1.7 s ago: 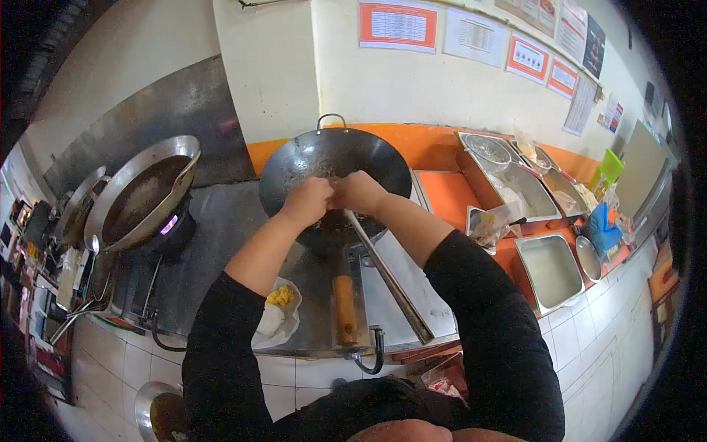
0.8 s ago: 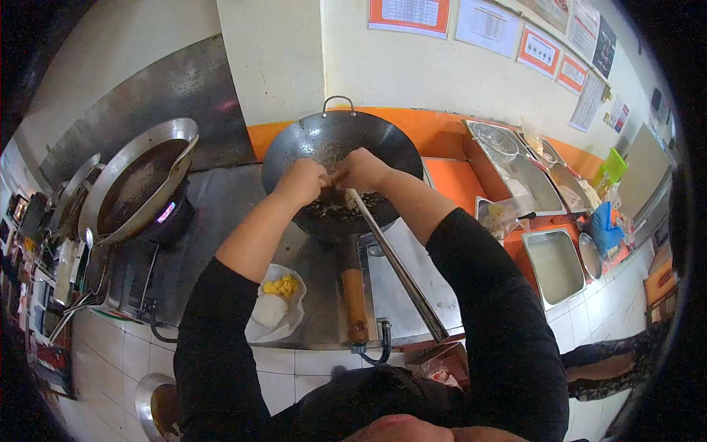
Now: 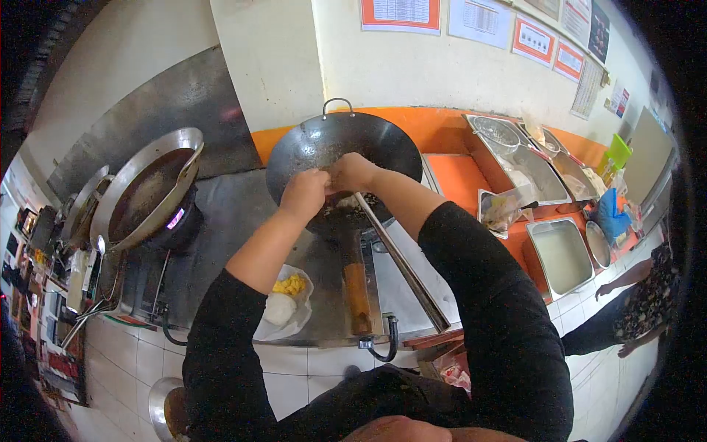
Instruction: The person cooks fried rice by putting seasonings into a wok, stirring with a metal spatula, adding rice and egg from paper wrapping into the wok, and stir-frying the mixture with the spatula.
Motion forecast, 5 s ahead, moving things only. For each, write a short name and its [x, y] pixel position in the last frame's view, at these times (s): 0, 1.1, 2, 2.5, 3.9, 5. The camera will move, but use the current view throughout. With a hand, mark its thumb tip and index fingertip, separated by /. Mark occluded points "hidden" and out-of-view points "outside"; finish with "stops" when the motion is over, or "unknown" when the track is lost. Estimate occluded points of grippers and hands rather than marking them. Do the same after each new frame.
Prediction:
small seasoning packet: [333, 185] [333, 178] [337, 177] [331, 177] [336, 195] [526, 363]
left hand: [321, 183]/[326, 181] [324, 178]/[327, 174] [331, 177]/[331, 176] [324, 175]/[327, 175] [254, 231]/[239, 209] [321, 375]/[294, 360]
right hand: [327, 196]/[333, 183] [331, 195]/[336, 183] [334, 184]/[340, 174] [330, 184]/[338, 176] [349, 197]/[354, 192] [529, 372]/[523, 372]

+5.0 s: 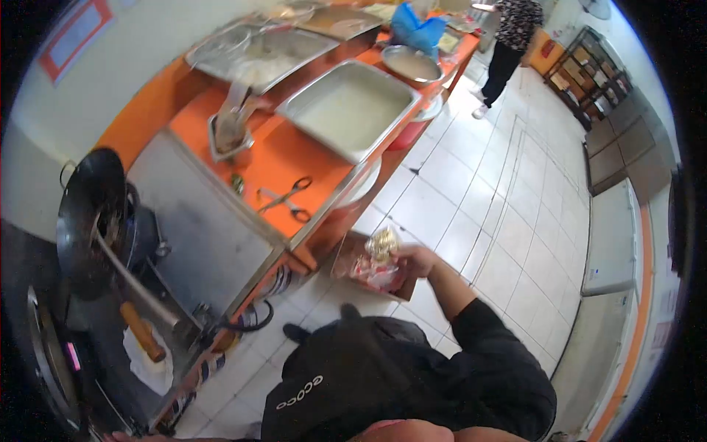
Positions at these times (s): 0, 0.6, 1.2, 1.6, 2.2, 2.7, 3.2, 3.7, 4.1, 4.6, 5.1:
small seasoning packet: [382, 245] [395, 274] hidden hidden hidden hidden hidden hidden hidden hidden hidden
long metal spatula: [133, 282] [133, 282] [133, 282] [107, 266] [99, 265] [91, 248] [98, 231] [93, 244] [89, 249] [89, 236] [92, 240]
left hand: [117, 423]/[104, 420] [123, 419]/[102, 417] [163, 394]/[143, 389] [190, 423]/[175, 420] [244, 406]/[241, 404] [272, 414]/[273, 414] [278, 415]/[281, 417] [283, 413]/[289, 415] [282, 418]/[287, 420] [279, 418]/[283, 419] [277, 416]/[279, 418]
right hand: [394, 252]/[388, 254] [393, 292]/[392, 286] [262, 290]/[248, 273] [154, 316]/[133, 275] [133, 287]/[107, 265] [114, 260]/[99, 238] [125, 234]/[108, 222] [119, 241]/[99, 224] [110, 241]/[92, 230] [113, 233]/[90, 227] [105, 225]/[88, 217]

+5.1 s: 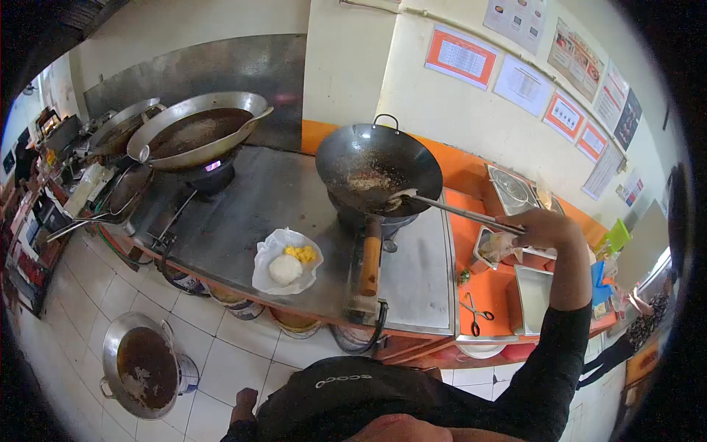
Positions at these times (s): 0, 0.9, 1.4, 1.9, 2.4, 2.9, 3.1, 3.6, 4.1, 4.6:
long metal spatula: [453, 210] [465, 219] [443, 199] [430, 194] [445, 201] [430, 198] [448, 206] [443, 198] [460, 208] [439, 202]
left hand: [257, 395]/[254, 397] [264, 375]/[260, 375] [259, 397]/[255, 396] [259, 400]/[255, 401] [258, 399]/[255, 401] [259, 398]/[254, 399] [260, 391]/[257, 391] [259, 404]/[254, 404] stops
right hand: [519, 243]/[498, 218] [508, 253]/[485, 234] [500, 238]/[481, 215] [487, 230]/[468, 207] [506, 243]/[486, 215] [490, 242]/[474, 212] [510, 241]/[488, 210] [504, 238]/[487, 207] [516, 241]/[502, 215] [486, 233]/[479, 217]

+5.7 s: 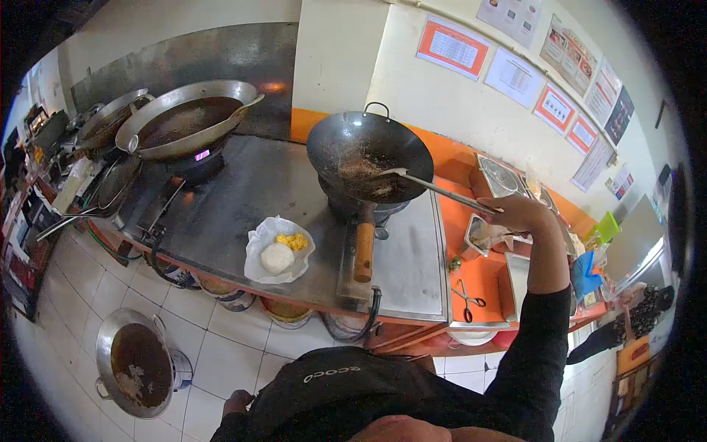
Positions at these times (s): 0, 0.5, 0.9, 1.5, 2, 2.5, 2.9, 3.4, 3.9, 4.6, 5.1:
long metal spatula: [437, 190] [420, 186] [440, 200] [441, 184] [432, 201] [424, 191] [433, 201] [433, 199] [439, 189] [431, 201] [452, 211]
left hand: [254, 397]/[248, 399] [254, 394]/[249, 396] [256, 396]/[250, 398] [254, 393]/[250, 394] [254, 396]/[251, 396] [253, 399]/[250, 399] [254, 402]/[250, 402] [252, 403]/[249, 398] [256, 343]/[253, 330] [79, 417]/[174, 168] [100, 365]/[222, 162]
right hand: [487, 221]/[479, 201] [468, 222]/[461, 206] [490, 228]/[482, 209] [488, 217]/[481, 198] [497, 236]/[488, 214] [483, 228]/[473, 205] [484, 234]/[474, 213] [482, 236]/[474, 217] [486, 225]/[477, 208] [460, 230]/[453, 209] [489, 238]/[480, 217]

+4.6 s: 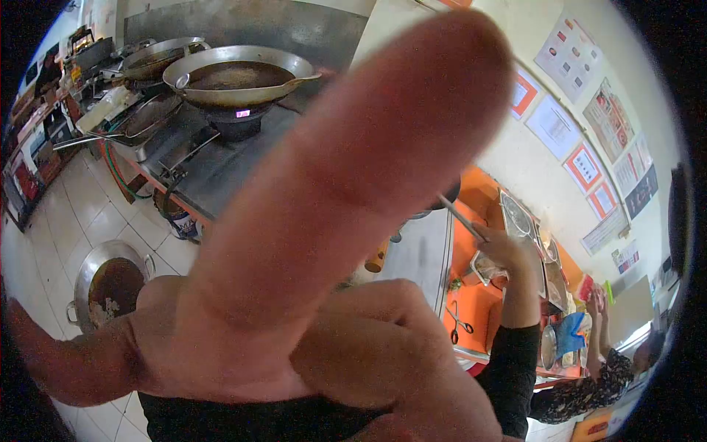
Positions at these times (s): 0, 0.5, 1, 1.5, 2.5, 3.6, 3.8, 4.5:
long metal spatula: [455, 213] [473, 227] [465, 207] [445, 199] [461, 209] [469, 200] [442, 173] [440, 211]
black wok with wooden handle: [440, 199] [440, 199] [440, 199] [440, 199] [422, 168] [407, 164] stops
left hand: [65, 263]/[331, 61] [154, 198]/[348, 84] [130, 200]/[332, 85] [46, 277]/[305, 86] [399, 249]/[398, 255] [398, 247]/[395, 243] [398, 247]/[395, 238] [348, 277]/[347, 288]
right hand: [474, 247]/[472, 226] [500, 261]/[496, 239] [509, 248]/[506, 227] [484, 239]/[479, 220] [489, 246]/[485, 242] [505, 222]/[500, 217] [476, 204]/[475, 201] [461, 253]/[463, 235]

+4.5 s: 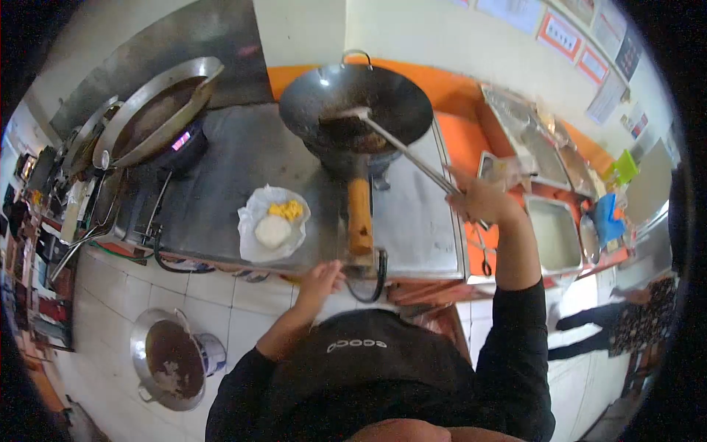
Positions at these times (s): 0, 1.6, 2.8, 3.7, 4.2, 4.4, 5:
long metal spatula: [407, 152] [430, 128] [362, 112] [406, 127] [382, 111] [406, 121] [397, 108]
left hand: [338, 263]/[345, 272] [288, 333]/[281, 337] [264, 351]/[257, 355] [275, 362]/[270, 364] [286, 377]/[280, 383] [279, 368]/[276, 374] [281, 367]/[273, 368]
right hand: [450, 195]/[447, 169] [469, 167]/[466, 170] [428, 107]/[420, 102] [461, 112]/[462, 110] [453, 101]/[447, 98] [475, 97]/[472, 95] [445, 91]/[460, 89]

